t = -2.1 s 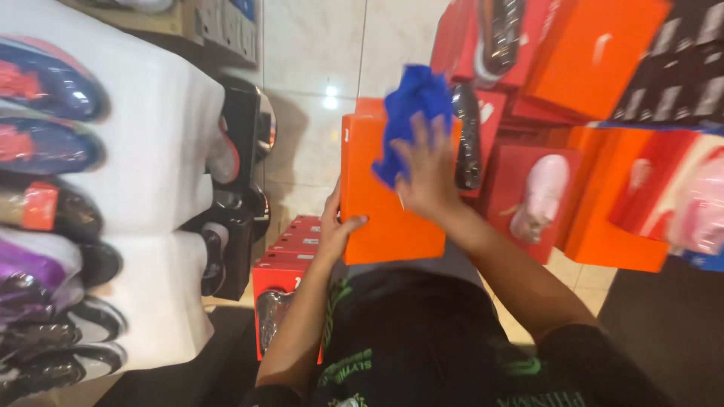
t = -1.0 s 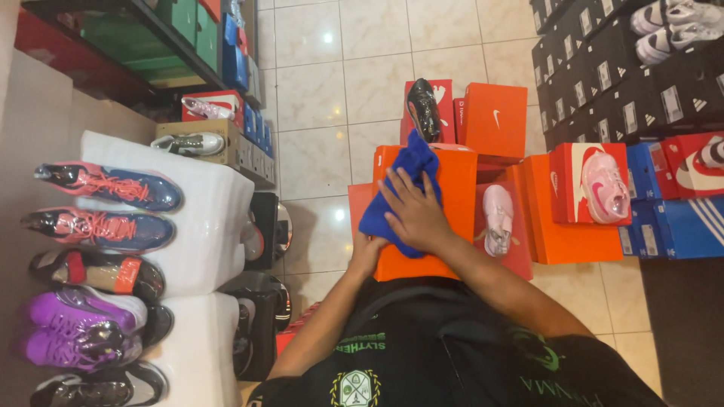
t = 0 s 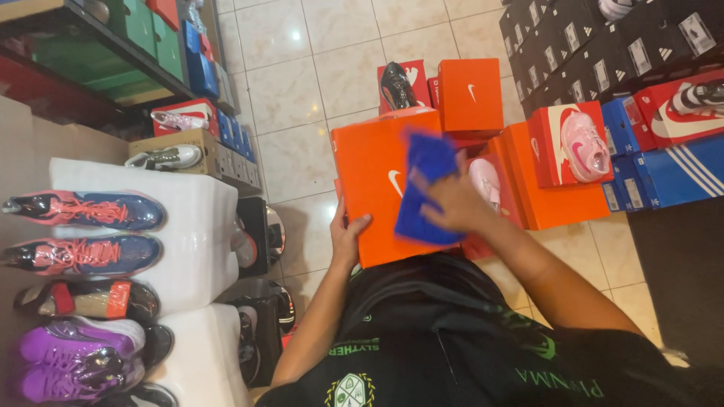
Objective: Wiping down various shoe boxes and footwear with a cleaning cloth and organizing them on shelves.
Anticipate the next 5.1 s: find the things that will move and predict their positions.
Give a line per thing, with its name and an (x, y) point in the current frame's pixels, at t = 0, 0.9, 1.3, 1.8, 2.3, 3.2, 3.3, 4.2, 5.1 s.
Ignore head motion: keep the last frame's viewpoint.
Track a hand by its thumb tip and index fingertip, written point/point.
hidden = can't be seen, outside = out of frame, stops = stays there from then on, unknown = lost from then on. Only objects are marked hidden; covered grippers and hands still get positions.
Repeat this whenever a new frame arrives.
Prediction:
blue cleaning cloth: (428, 187) (434, 150) (443, 170) (468, 162) (484, 123) (498, 158) (479, 165) (476, 91) (459, 97)
orange Nike shoe box: (394, 187) (388, 183) (380, 178) (372, 129) (391, 109) (408, 149) (397, 168) (386, 116) (382, 128)
left hand: (376, 215)/(353, 183) (359, 214)/(347, 186) (351, 211)/(344, 190) (356, 166)/(344, 157) (398, 155)/(356, 140) (285, 167)/(298, 141) (319, 156)/(313, 134) (330, 155)/(348, 152) (334, 169)/(352, 163)
right hand: (413, 215)/(413, 189) (421, 181)/(423, 134) (444, 172)/(448, 130) (473, 161)/(480, 139) (484, 131)/(496, 116) (487, 145)/(474, 145) (472, 148)/(461, 142) (434, 136)/(474, 82) (428, 146)/(453, 91)

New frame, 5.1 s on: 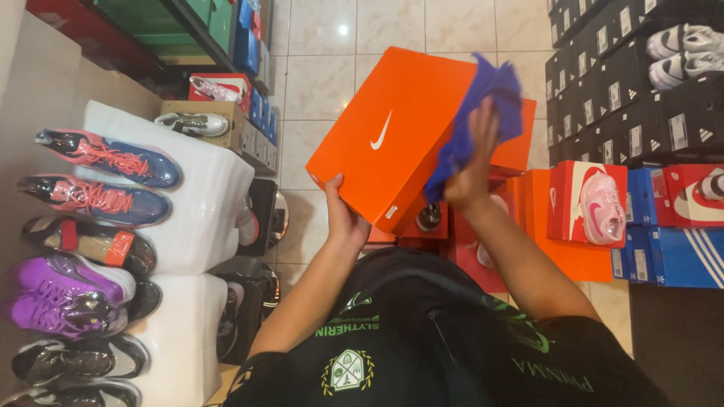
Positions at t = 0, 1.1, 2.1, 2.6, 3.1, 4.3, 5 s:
blue cleaning cloth: (477, 122) (457, 141) (516, 178) (495, 143) (501, 152) (514, 274) (567, 283)
orange Nike shoe box: (396, 136) (397, 134) (460, 130) (402, 133) (392, 126) (469, 222) (526, 240)
left hand: (339, 164)/(359, 164) (345, 167)/(368, 172) (326, 188)/(320, 152) (344, 135)/(342, 115) (343, 142)/(338, 129) (453, 200)/(445, 178) (519, 212)/(503, 208)
right hand: (436, 164)/(473, 115) (433, 181)/(448, 143) (516, 152)/(495, 145) (497, 136)/(499, 133) (453, 182)/(478, 151) (505, 247)/(499, 246) (559, 257)/(552, 259)

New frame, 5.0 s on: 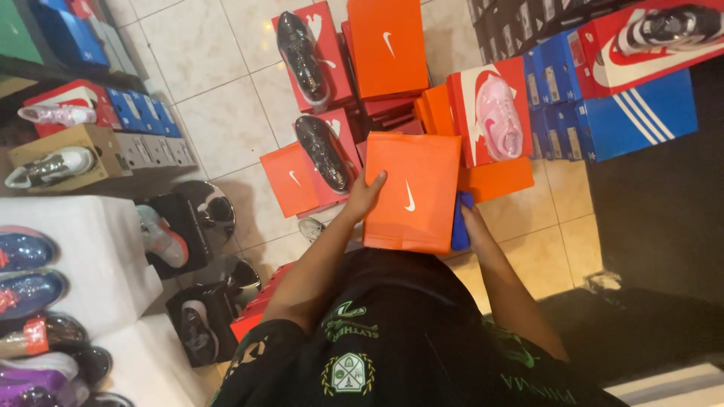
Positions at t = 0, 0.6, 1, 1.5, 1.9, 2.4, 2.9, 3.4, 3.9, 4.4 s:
blue cleaning cloth: (462, 220) (397, 207) (328, 223) (297, 223) (305, 211) (274, 228) (223, 200) (255, 202) (247, 220) (252, 226)
orange Nike shoe box: (412, 192) (318, 206) (260, 215) (281, 199) (295, 201) (271, 201) (225, 195) (235, 199) stops
left hand: (389, 173)/(380, 166) (284, 200)/(279, 195) (236, 210)/(237, 211) (270, 196)/(261, 195) (276, 206)/(271, 204) (254, 205)/(257, 203) (199, 205)/(190, 200) (203, 214)/(195, 208) stops
right hand: (448, 198)/(446, 197) (387, 190)/(390, 187) (327, 215)/(328, 205) (288, 215)/(304, 201) (301, 201)/(314, 191) (275, 214)/(281, 207) (220, 222)/(219, 206) (247, 215)/(251, 196) (249, 246)/(237, 227) (257, 253)/(242, 237)

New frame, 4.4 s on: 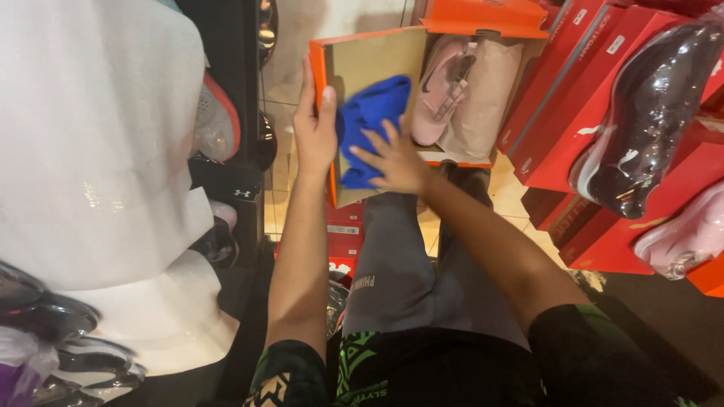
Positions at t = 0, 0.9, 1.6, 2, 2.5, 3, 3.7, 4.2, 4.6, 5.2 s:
blue cleaning cloth: (371, 127) (391, 141) (457, 228) (500, 259) outside outside outside outside outside (577, 231)
orange Nike shoe box: (421, 104) (437, 108) (473, 113) (441, 154) outside outside outside outside outside outside
left hand: (329, 92)/(306, 60) (366, 107)/(334, 71) (445, 106)/(424, 83) (412, 150)/(396, 132) outside/(669, 150) outside outside outside outside (502, 146)/(503, 145)
right hand: (363, 176)/(352, 144) (392, 179)/(377, 149) (456, 214)/(463, 195) (499, 253)/(494, 218) outside outside outside outside outside (599, 197)/(590, 171)

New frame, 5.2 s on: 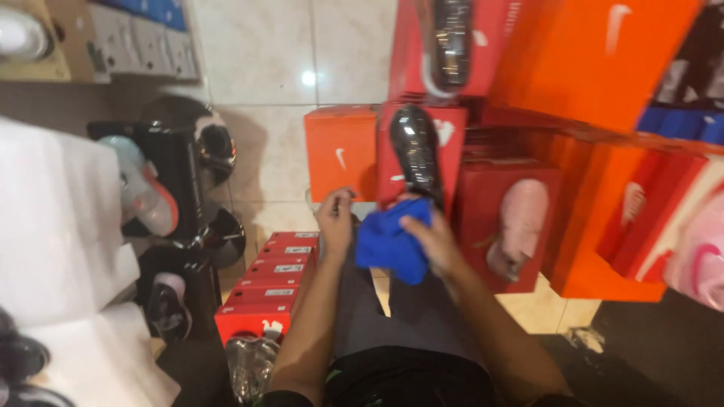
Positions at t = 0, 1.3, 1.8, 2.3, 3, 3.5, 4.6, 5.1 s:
blue cleaning cloth: (394, 240) (362, 181) (424, 234) (506, 283) (636, 242) outside (553, 335) (440, 343)
orange Nike shoe box: (342, 154) (294, 183) (335, 202) (346, 176) (379, 220) (368, 216) (425, 219) (443, 196)
left hand: (349, 192)/(353, 192) (268, 168)/(259, 170) (246, 259)/(254, 179) (214, 305)/(249, 186) (266, 315)/(287, 200) (250, 303)/(283, 188) (371, 342)/(316, 247) (362, 368)/(293, 257)
right hand: (387, 209)/(397, 196) (377, 185)/(395, 169) (431, 241)/(438, 195) (508, 302)/(488, 271) (618, 283)/(633, 202) outside (410, 349)/(488, 327) (371, 373)/(365, 345)

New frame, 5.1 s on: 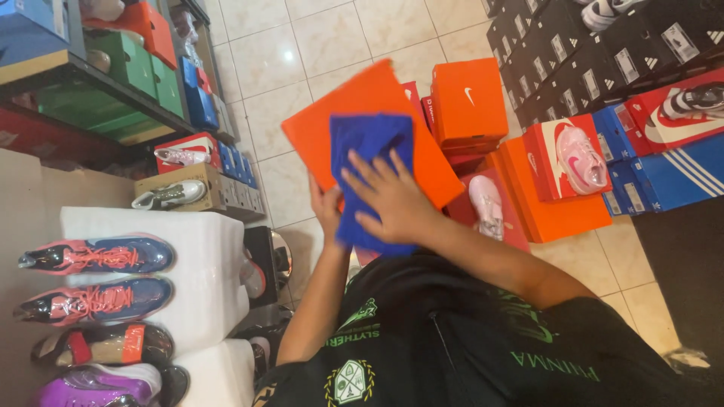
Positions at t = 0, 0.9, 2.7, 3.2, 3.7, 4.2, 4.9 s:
blue cleaning cloth: (371, 175) (367, 183) (434, 106) (461, 154) (421, 188) (423, 208) (382, 166)
orange Nike shoe box: (371, 153) (336, 136) (332, 148) (345, 150) (338, 164) (341, 161) (393, 174)
left hand: (341, 182)/(313, 154) (307, 175)/(284, 160) (296, 178)/(321, 165) (288, 182)/(308, 166) (298, 179)/(290, 151) (315, 181)/(274, 143) (346, 189)/(312, 153)
right hand: (357, 219)/(340, 174) (369, 228)/(346, 194) (412, 168)/(413, 130) (446, 146)/(448, 123) (422, 170)/(419, 128) (412, 187)/(418, 146) (439, 171)/(450, 125)

